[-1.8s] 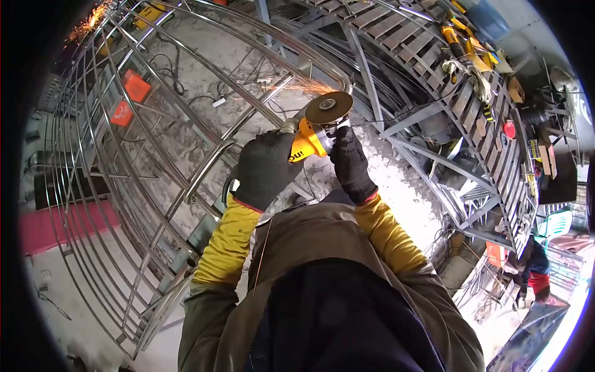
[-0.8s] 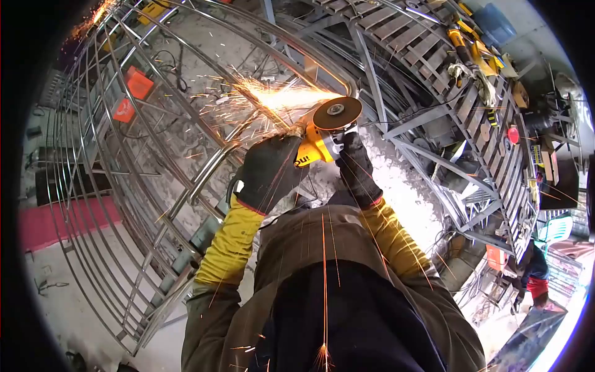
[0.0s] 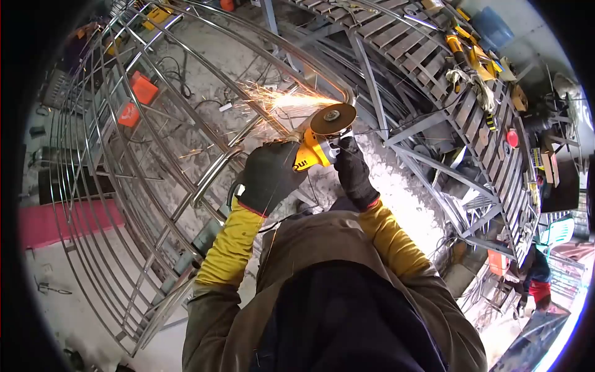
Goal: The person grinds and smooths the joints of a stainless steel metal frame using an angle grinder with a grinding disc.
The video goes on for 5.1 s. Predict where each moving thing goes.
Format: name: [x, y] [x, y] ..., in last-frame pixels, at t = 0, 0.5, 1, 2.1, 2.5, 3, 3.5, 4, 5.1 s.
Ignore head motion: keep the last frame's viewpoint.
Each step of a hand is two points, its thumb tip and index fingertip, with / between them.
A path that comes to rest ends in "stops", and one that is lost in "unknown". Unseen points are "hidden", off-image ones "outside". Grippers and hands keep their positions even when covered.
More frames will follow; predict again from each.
yellow angle grinder with grinding disc: [313, 150] [311, 148] [313, 149] [311, 149] [311, 149] [312, 150] [312, 150] [311, 150] [301, 155]

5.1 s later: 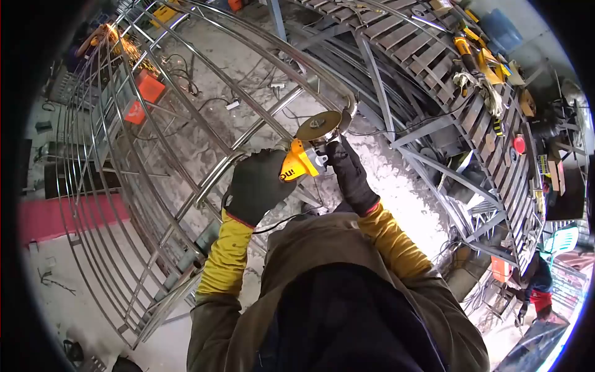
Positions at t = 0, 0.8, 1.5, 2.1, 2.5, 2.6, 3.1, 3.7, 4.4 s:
yellow angle grinder with grinding disc: [298, 161] [299, 154] [291, 159] [254, 166] [276, 153] [288, 154] [315, 178] [314, 164] [314, 167]
left hand: [299, 176]/[282, 163] [295, 170]/[284, 151] [294, 178]/[279, 160] [267, 180]/[266, 167] [290, 168]/[291, 153] [302, 172]/[305, 158] [333, 201]/[319, 182] [313, 184]/[299, 170] [312, 184]/[300, 161]
right hand: [334, 157]/[333, 136] [341, 155]/[330, 140] [332, 159]/[324, 138] [345, 205]/[332, 203] [323, 216]/[313, 189] [323, 223]/[321, 187] [339, 225]/[335, 204] [347, 144]/[331, 135] [354, 148]/[334, 140]

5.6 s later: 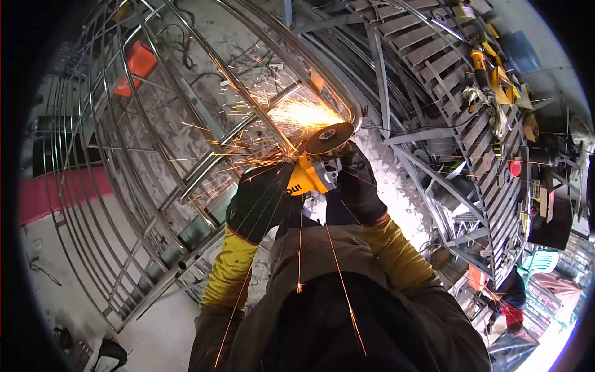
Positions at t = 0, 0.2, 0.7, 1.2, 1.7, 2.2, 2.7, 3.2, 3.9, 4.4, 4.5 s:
yellow angle grinder with grinding disc: [308, 175] [308, 174] [307, 178] [309, 175] [303, 171] [254, 168] [259, 176] [260, 173] [262, 174] [259, 176] [258, 181]
left hand: [297, 194]/[291, 169] [300, 193]/[295, 164] [301, 199]/[290, 173] [302, 196]/[294, 161] [301, 195]/[291, 167] [277, 186]/[267, 169] [278, 188]/[266, 173] [277, 189]/[268, 174] [274, 190]/[265, 169] [278, 194]/[261, 167] [276, 198]/[262, 172]
right hand: [347, 162]/[334, 145] [341, 160]/[335, 140] [342, 166]/[333, 146] [347, 162]/[330, 144] [337, 167]/[333, 138] [308, 187]/[308, 169] [313, 182]/[313, 170] [308, 188]/[311, 178] [306, 194]/[306, 183] [353, 213]/[333, 195] [346, 232]/[328, 214]

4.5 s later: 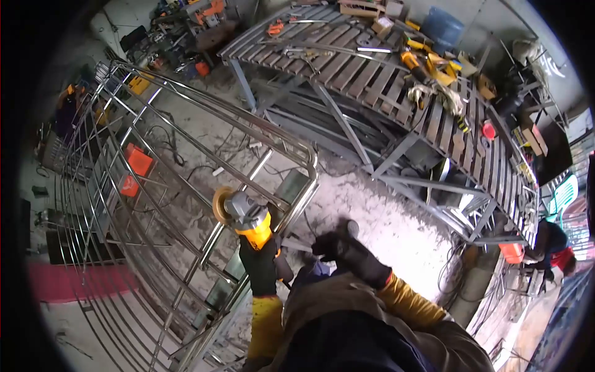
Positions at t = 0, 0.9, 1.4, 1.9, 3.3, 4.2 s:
yellow angle grinder with grinding disc: [256, 229] [450, 209] [479, 201] [463, 198] [427, 220] [433, 193]
left hand: [274, 239]/[257, 222] [446, 240]/[436, 226] [468, 235]/[455, 225] [459, 238]/[450, 236] [443, 235]/[439, 228] [415, 243]/[421, 234]
right hand: [338, 247]/[321, 240] [450, 218]/[433, 216] [480, 203]/[463, 195] [464, 208]/[450, 197] [429, 241]/[426, 210] [441, 200]/[444, 184]

